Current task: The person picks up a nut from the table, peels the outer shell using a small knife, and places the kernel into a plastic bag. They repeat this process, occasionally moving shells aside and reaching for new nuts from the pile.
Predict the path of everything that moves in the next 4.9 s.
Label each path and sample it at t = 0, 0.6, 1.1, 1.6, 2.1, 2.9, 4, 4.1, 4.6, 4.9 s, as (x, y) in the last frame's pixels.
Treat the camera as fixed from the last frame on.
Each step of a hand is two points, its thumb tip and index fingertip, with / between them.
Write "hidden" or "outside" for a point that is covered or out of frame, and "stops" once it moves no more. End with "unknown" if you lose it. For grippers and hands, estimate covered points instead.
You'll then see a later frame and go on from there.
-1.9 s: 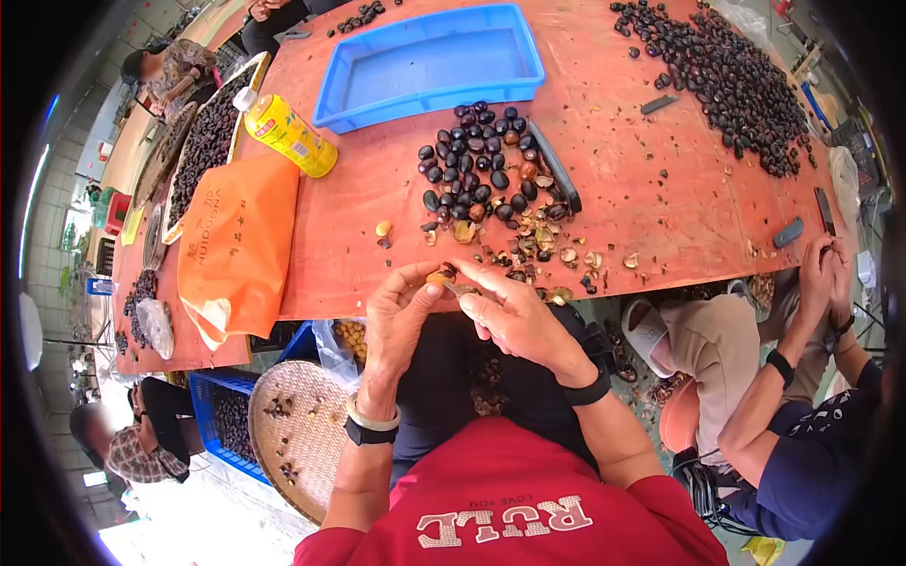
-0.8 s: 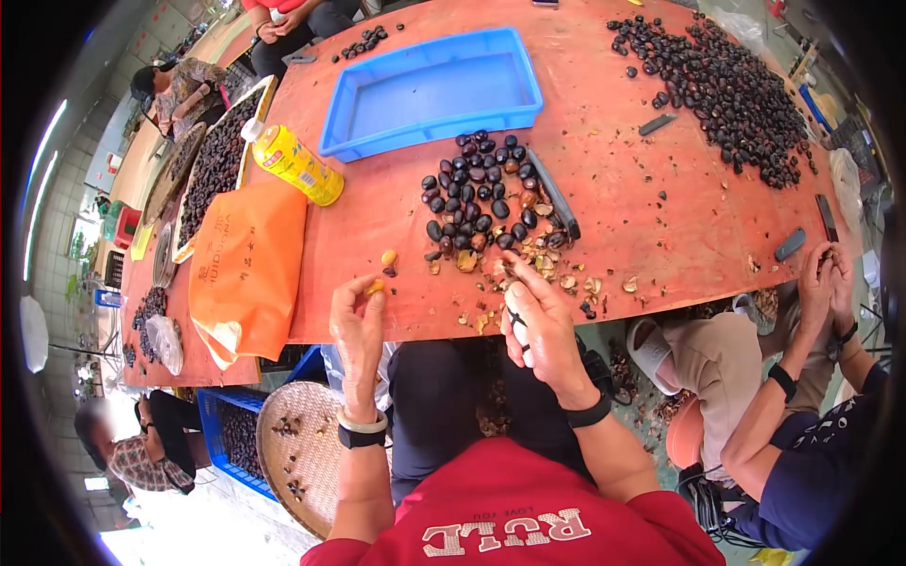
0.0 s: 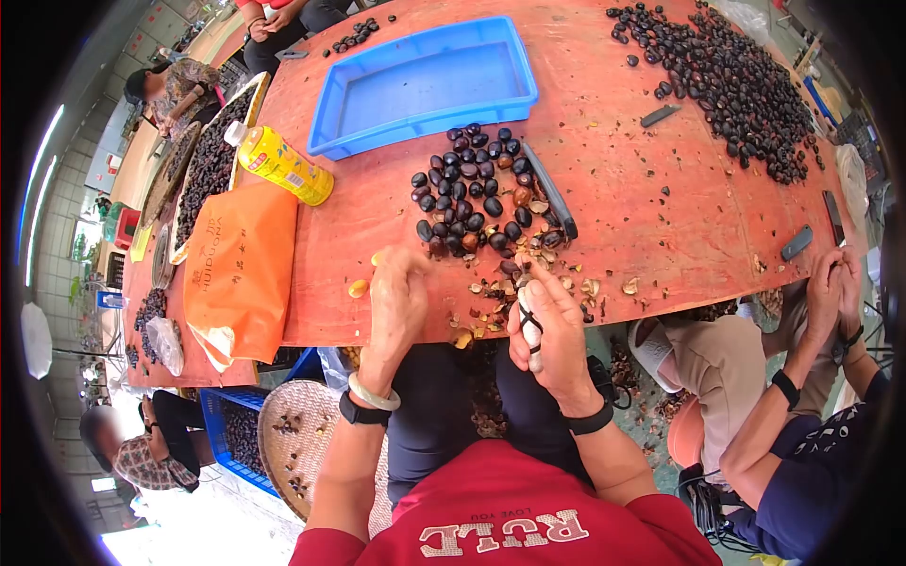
small knife with white wrapped handle: (529, 314) (520, 318) (502, 332) (489, 341) (461, 347) (454, 337) (453, 325) (450, 327) (458, 343) (509, 312)
brown nut with yellow kernel: hidden (430, 272) (432, 297) (426, 304) (433, 308) (430, 308) (432, 292) (432, 295) (438, 294) (426, 301)
left hand: (422, 275)/(435, 267) (431, 283)/(432, 262) (422, 306)/(432, 282) (415, 313)/(427, 286) (424, 317)/(431, 289) (430, 317)/(429, 293) (432, 302)/(433, 285) (429, 301)/(432, 284) (430, 296)/(437, 281) (411, 305)/(426, 279)
right hand: (539, 284)/(520, 258) (525, 288)/(509, 261) (498, 311)/(485, 281) (481, 323)/(469, 290) (455, 342)/(452, 300) (449, 337)/(442, 303) (446, 322)/(442, 289) (445, 321)/(439, 290) (452, 315)/(442, 289) (504, 282)/(490, 255)

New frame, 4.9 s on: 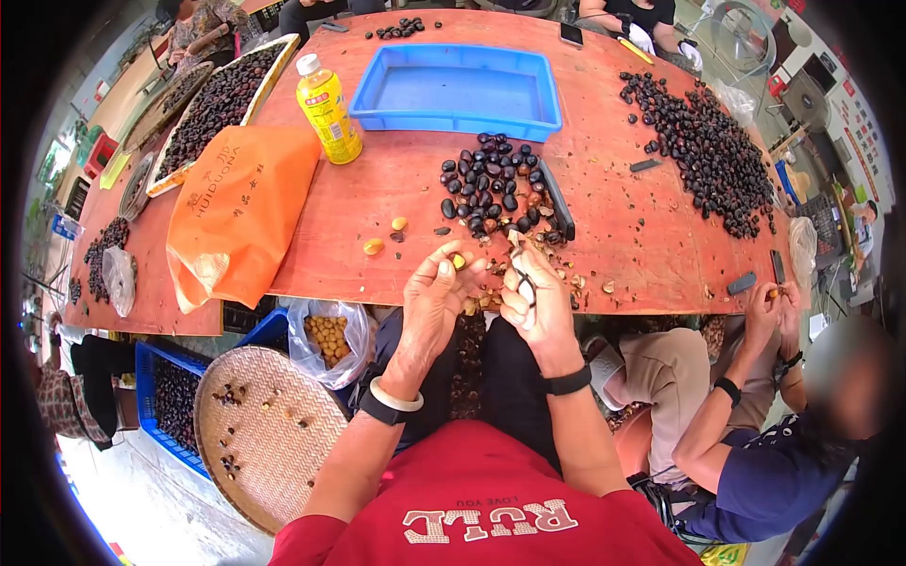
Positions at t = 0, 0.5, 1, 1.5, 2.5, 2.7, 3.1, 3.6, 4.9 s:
small knife with white wrapped handle: (524, 283) (492, 298) (491, 297) (489, 288) (494, 364) (515, 314) (491, 298) (491, 296) (498, 287)
left hand: (446, 260)/(458, 243) (451, 264)/(467, 255) (458, 269)/(471, 259) (470, 272)/(470, 256) (441, 256)/(449, 239) (442, 259)/(455, 243) (452, 266)/(462, 254) (460, 272)/(464, 259) (447, 259)/(459, 247)
right hand: (528, 255)/(513, 235) (490, 299)/(484, 262) (490, 301)/(485, 265) (489, 286)/(482, 257) (487, 334)/(454, 320) (515, 301)/(500, 272) (492, 300)/(485, 262) (492, 298)/(482, 264) (503, 259)/(488, 241)

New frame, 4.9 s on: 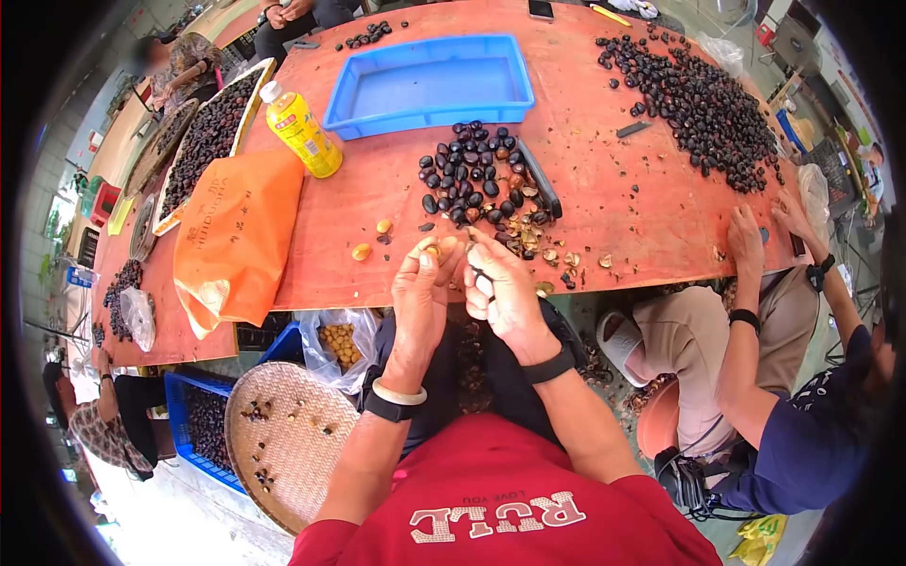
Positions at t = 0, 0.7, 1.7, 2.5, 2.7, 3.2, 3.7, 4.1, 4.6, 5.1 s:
small knife with white wrapped handle: (481, 276) (476, 284) (473, 280) (491, 306) (486, 283) (503, 294) (503, 296) (509, 309) (504, 300) (492, 313)
brown nut with yellow kernel: (432, 252) (449, 261) (456, 266) (458, 265) (469, 271) (487, 285) (488, 288) (475, 278) (453, 265) (455, 265)
left hand: (425, 255)/(438, 242) (445, 270)/(451, 255) (459, 271)/(461, 259) (456, 271)/(457, 255) (469, 280)/(472, 265) (484, 291)/(481, 276) (489, 298)/(486, 283) (477, 288)/(473, 274) (454, 271)/(458, 253) (455, 275)/(451, 256)
right hand: (480, 247)/(467, 230) (475, 285)/(461, 253) (476, 282)/(463, 250) (482, 277)/(466, 253) (489, 286)/(471, 258) (504, 301)/(493, 270) (509, 304)/(494, 279) (497, 287)/(478, 272) (496, 270)/(475, 265) (487, 281)/(467, 261)

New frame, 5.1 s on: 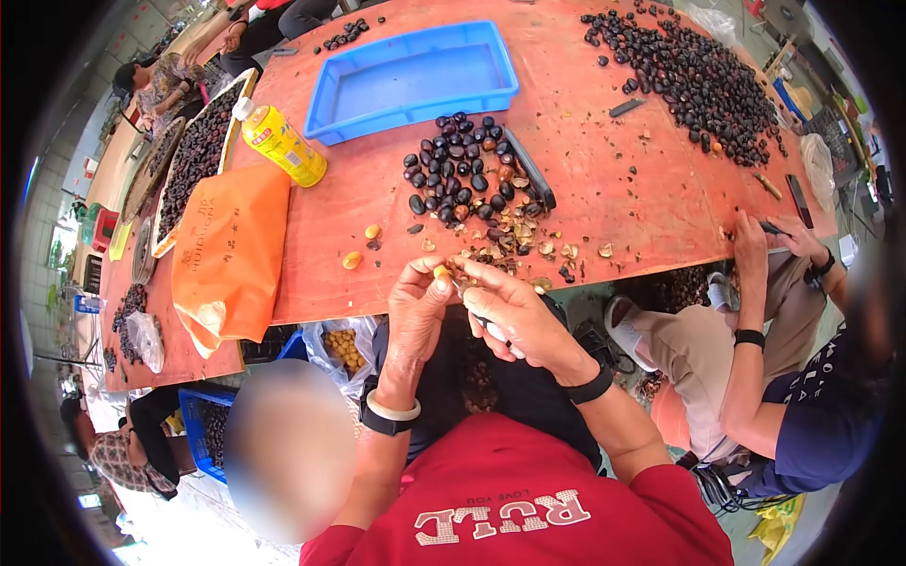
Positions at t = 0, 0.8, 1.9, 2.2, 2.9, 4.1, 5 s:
small knife with white wrapped handle: (484, 318) (479, 315) (512, 276) (552, 298) (519, 279) (473, 304) (471, 299)
brown nut with yellow kernel: (442, 272) (442, 270) (433, 262) (344, 267) (286, 245) stops
dark-shelled nut: (446, 214) (446, 214) (446, 214) (446, 214) (446, 214) (442, 272) (447, 273)
left hand: (444, 281)/(439, 260) (445, 277)/(439, 261) (435, 268)/(429, 249) (359, 270)/(348, 256) (433, 227)/(433, 204) (441, 285)/(434, 264) (448, 288)/(441, 265)
right hand: (474, 286)/(455, 264) (468, 286)/(451, 262) (512, 240)/(493, 230) (545, 264)/(527, 246) (523, 288)/(513, 263) (471, 294)/(457, 263) (470, 301)/(458, 266)

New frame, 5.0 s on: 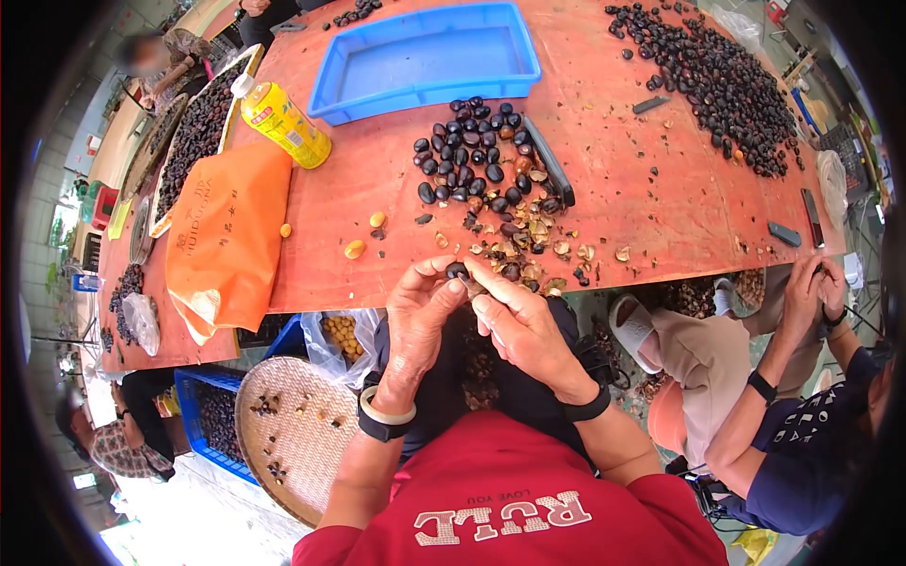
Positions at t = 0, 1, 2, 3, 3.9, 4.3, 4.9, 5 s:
small knife with white wrapped handle: (483, 301) (449, 289) (460, 290) (478, 311) (467, 311) (482, 347) (479, 417) (481, 417)
dark-shelled nut: (457, 272) (430, 257) (436, 266) (447, 273) (442, 285) (448, 304) (452, 386) (454, 388)
left hand: (458, 288)/(451, 262) (425, 265)/(428, 248) (425, 271)/(434, 246) (441, 282)/(446, 260) (444, 289)/(443, 272) (440, 311)/(448, 289) (441, 397)/(451, 373) (443, 398)/(455, 376)
right hand: (481, 304)/(470, 264) (446, 286)/(440, 253) (465, 291)/(454, 252) (480, 300)/(463, 267) (462, 312)/(446, 282) (479, 314)/(464, 284) (474, 426)/(465, 377) (476, 425)/(466, 380)

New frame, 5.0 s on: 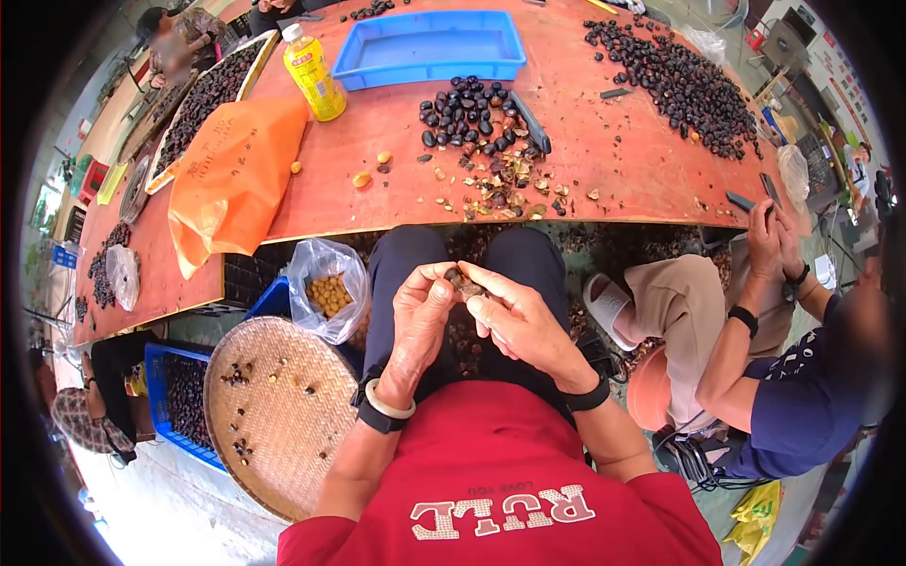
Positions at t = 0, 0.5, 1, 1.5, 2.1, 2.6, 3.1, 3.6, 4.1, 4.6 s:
small knife with white wrapped handle: (480, 301) (506, 315) (508, 303) (503, 310) (478, 293) (482, 296) (473, 307) (486, 297) (466, 286) (468, 285)
dark-shelled nut: (453, 276) (468, 274) (472, 267) (453, 264) (456, 270) (459, 279) (447, 271) (429, 263) (441, 270) (446, 275)
left hand: (443, 283)/(453, 268) (465, 277)/(465, 270) (464, 274)/(467, 259) (437, 266)/(449, 252) (445, 273)/(453, 258) (458, 284)/(457, 268) (445, 278)/(441, 264) (423, 268)/(430, 249) (437, 275)/(440, 258) (444, 281)/(446, 267)
right hand: (477, 303)/(465, 268) (483, 281)/(468, 266) (498, 259)/(481, 251) (496, 284)/(489, 259) (479, 299)/(473, 263) (483, 303)/(472, 273) (466, 286)/(448, 265) (482, 263)/(460, 248) (468, 293)/(456, 262) (473, 292)/(459, 264)

